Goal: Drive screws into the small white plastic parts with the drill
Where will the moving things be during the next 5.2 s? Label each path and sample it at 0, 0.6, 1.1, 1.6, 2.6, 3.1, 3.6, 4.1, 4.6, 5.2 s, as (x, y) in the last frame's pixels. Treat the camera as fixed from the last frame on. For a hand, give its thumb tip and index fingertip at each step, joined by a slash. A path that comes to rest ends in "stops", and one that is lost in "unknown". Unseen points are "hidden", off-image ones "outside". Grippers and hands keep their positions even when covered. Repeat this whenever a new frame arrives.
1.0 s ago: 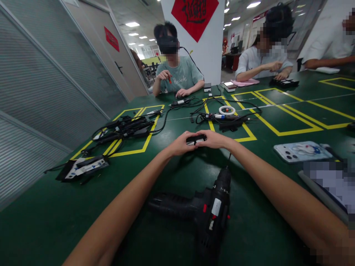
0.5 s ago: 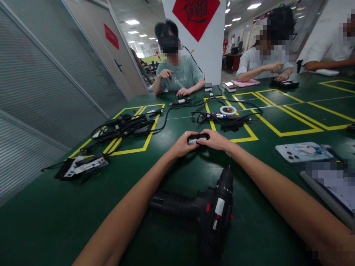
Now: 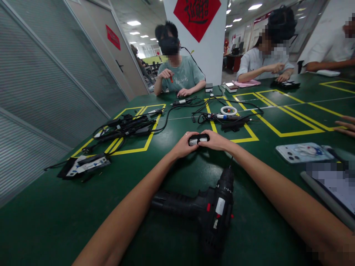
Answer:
black and red cordless drill: (210, 208) (210, 208) (210, 208) (210, 208) (176, 183) (158, 166) (161, 172) (163, 175) (166, 151) (166, 163)
left hand: (198, 146)/(200, 135) (209, 169)/(226, 164) unknown
right hand: (200, 143)/(200, 136) (198, 142)/(199, 136) (199, 143)/(200, 136) (199, 143)/(200, 133) (217, 121)/(215, 123) (199, 141)/(200, 133) (200, 140)/(200, 133) (200, 139)/(200, 130) (200, 135)/(200, 127) (200, 134)/(200, 127)

